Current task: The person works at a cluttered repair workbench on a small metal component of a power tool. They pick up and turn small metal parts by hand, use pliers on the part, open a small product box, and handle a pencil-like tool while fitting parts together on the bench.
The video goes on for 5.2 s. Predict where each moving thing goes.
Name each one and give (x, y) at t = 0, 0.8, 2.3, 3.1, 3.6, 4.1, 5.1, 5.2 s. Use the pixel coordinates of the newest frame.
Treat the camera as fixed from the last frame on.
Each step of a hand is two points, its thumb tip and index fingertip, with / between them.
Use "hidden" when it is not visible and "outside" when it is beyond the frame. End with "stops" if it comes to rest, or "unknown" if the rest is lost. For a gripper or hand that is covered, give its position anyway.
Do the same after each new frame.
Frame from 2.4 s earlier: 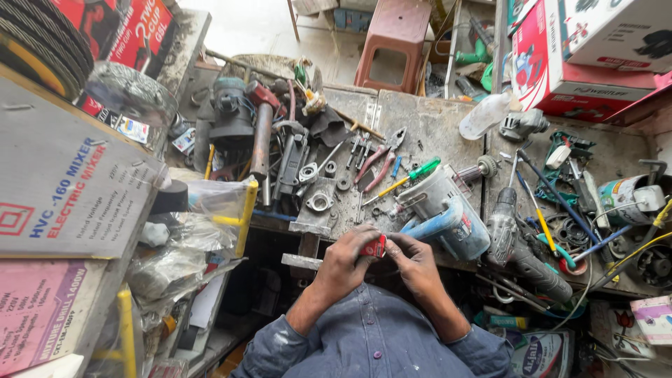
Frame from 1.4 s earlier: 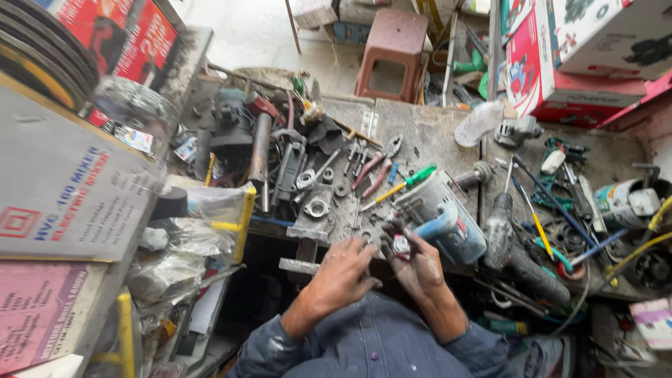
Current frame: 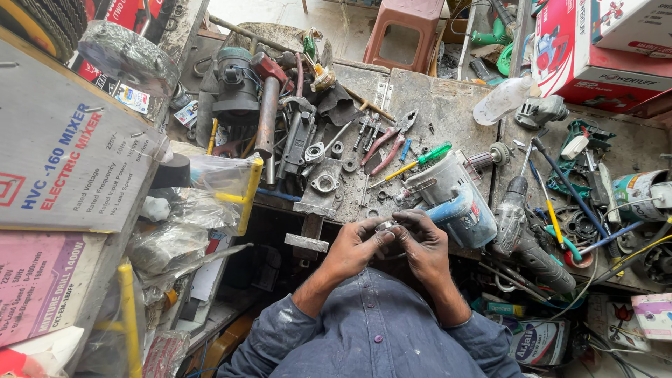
small red product box: (384, 228) (375, 238) hidden hidden hidden hidden hidden hidden
small ball bearing: hidden (390, 234) (337, 185) (334, 185) hidden hidden (326, 182) (326, 182)
left hand: (392, 236)/(396, 229) (382, 245)/(382, 223) (338, 207)/(327, 190) (338, 208)/(327, 189) (332, 207)/(321, 184) (321, 208)/(313, 182) (324, 207)/(316, 178) (325, 207)/(317, 178)
right hand: (395, 230)/(394, 217) (393, 241)/(391, 230) (339, 180)/(344, 178) (335, 183)/(345, 183) (329, 182)/(338, 183) (315, 182)/(326, 175) (441, 220)/(438, 216) (434, 214)/(433, 209)

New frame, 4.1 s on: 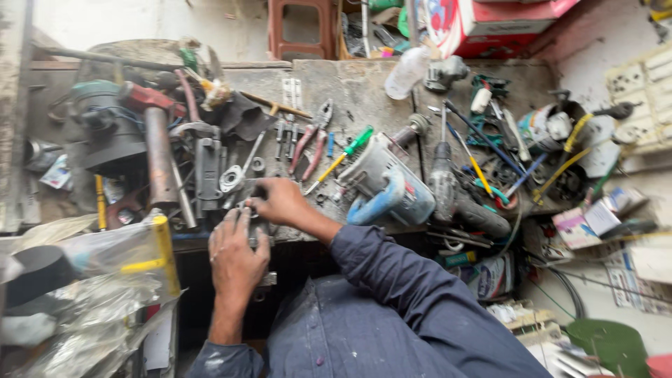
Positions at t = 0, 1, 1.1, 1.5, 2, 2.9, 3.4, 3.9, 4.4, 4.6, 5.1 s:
cylindrical steel socket: (258, 164) (258, 164) (258, 164) (258, 164) (280, 151) (257, 185) (251, 202) (253, 202) (246, 205) stops
left hand: (260, 230)/(244, 206) (264, 228)/(245, 200) (265, 228)/(247, 200) (269, 226)/(247, 204) (256, 228)/(241, 210) (267, 191)/(257, 172) (255, 208)/(250, 187) (262, 209)/(253, 186) (256, 212)/(243, 193) stops
right hand: (249, 202)/(258, 190) (382, 208)/(379, 204) (375, 204)/(372, 199) (293, 174)/(294, 168) (277, 157)/(283, 144) (279, 184)/(273, 166) (301, 172)/(296, 164) (299, 173)/(295, 166) (292, 177)/(288, 169) (317, 175)/(311, 166) (476, 183)/(473, 173)

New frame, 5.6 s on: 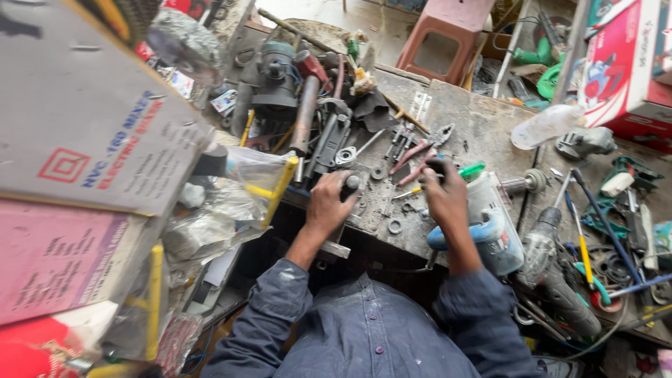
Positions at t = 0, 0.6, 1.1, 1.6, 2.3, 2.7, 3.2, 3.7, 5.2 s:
red-handled pliers: (425, 150) (433, 145) (466, 124) (409, 176) (381, 187) (381, 182) (445, 167) (400, 201) (416, 202)
right hand: (431, 175)/(435, 166) (433, 156)/(453, 154) (458, 143)/(461, 125) (420, 213)/(410, 175) (398, 234)/(388, 217) (401, 232)/(389, 209) (420, 229)/(414, 197) (401, 233)/(396, 216) (405, 241)/(403, 233)

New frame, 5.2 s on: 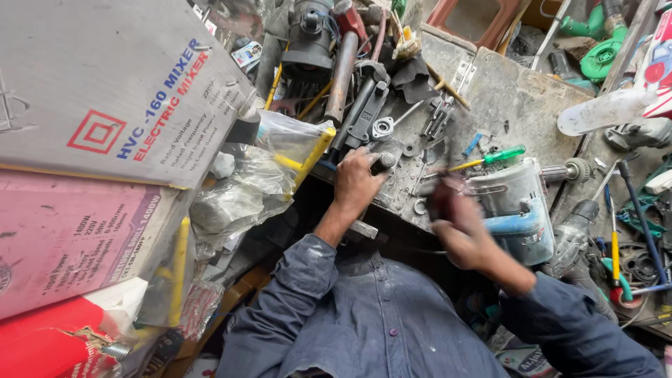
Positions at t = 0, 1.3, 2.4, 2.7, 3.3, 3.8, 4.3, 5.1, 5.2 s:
cylindrical steel socket: (384, 161) (375, 160) (385, 161) (384, 159) (383, 160) (385, 159) (379, 161) (375, 156) (376, 149)
red-handled pliers: (449, 184) (401, 174) (525, 173) (442, 152) (437, 151) (493, 196) (404, 175) (612, 233) (610, 238)
left hand: (391, 173)/(381, 157) (386, 171)/(384, 150) (388, 175)/(386, 152) (389, 174)/(388, 151) (386, 173)/(383, 152) (388, 173)/(385, 153) (390, 174)/(388, 156) (384, 164)/(378, 148) (387, 159)/(381, 144)
right hand: (429, 222)/(426, 214) (414, 185)/(408, 195) (479, 200)/(455, 191) (451, 184)/(436, 192) (454, 180)/(428, 193) (471, 194)/(465, 188) (428, 189)/(419, 204) (599, 246)/(588, 263) (597, 248)/(597, 270)

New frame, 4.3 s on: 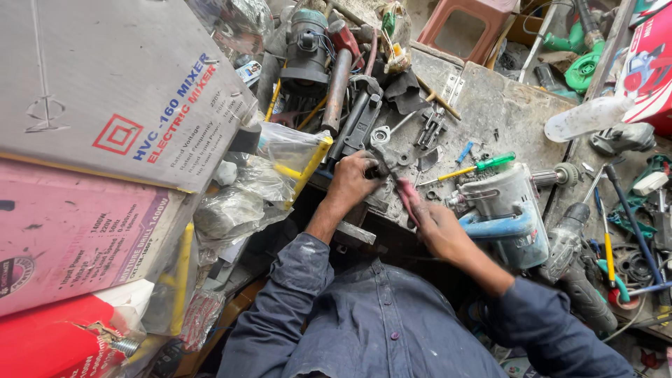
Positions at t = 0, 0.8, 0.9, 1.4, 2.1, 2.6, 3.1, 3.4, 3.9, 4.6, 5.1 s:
small ball bearing: hidden hidden hidden (377, 171) (377, 171) (376, 170) (381, 170) (409, 207) hidden hidden hidden
metal bearing housing: hidden hidden (380, 172) (380, 172) (380, 172) (378, 170) (382, 171) (411, 207) (424, 223) (418, 228) (418, 231)
cylindrical steel socket: (375, 170) (373, 165) (373, 158) (398, 165) (430, 175) stops
red-handled pliers: (399, 182) (608, 235) (607, 241) (589, 231) (607, 243) stops
small metal retaining ring: (417, 214) (417, 214) (417, 214) hidden hidden (409, 218) (414, 219) (440, 214) (431, 225) (429, 228) (428, 230)
left hand: (386, 183)/(384, 166) (380, 172)/(374, 157) (383, 168)/(377, 153) (416, 181)/(414, 166) (362, 176)/(373, 155) (380, 181)/(374, 163) (386, 182)/(376, 166) (410, 220)/(409, 189) (417, 241)/(422, 211) (412, 248)/(414, 217) (411, 249)/(414, 224)
right hand: (423, 194)/(415, 210) (593, 249)/(584, 266) (591, 251)/(593, 273) (568, 243)/(600, 259) (408, 225)/(411, 212) (417, 234)/(416, 218) (413, 229)/(416, 220) (440, 222)/(435, 216) (428, 236)/(432, 229) (425, 240)/(429, 232) (422, 244)/(426, 236)

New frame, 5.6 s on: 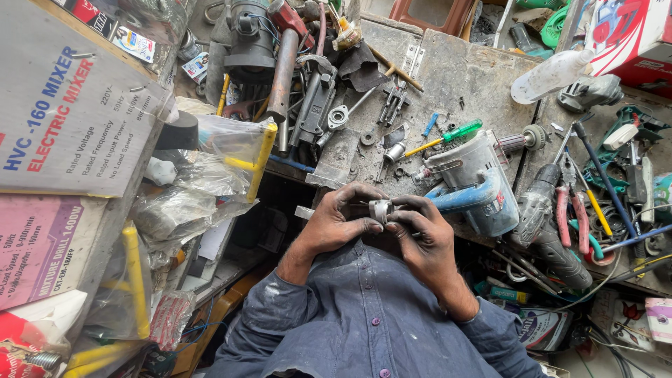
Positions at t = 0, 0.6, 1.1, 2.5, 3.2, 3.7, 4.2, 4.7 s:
left hand: (378, 228)/(381, 200) (382, 224)/(389, 198) (387, 227)/(386, 210) (374, 204)/(388, 192) (373, 200)/(394, 209) (370, 194)/(389, 192) (377, 202)/(393, 193) (365, 196)/(383, 188)
right hand: (390, 225)/(391, 215) (398, 227)/(398, 217) (395, 223)/(395, 213) (393, 233)/(402, 202) (406, 231)/(388, 214) (399, 222)/(387, 204) (399, 201)/(397, 194) (389, 211)/(387, 197)

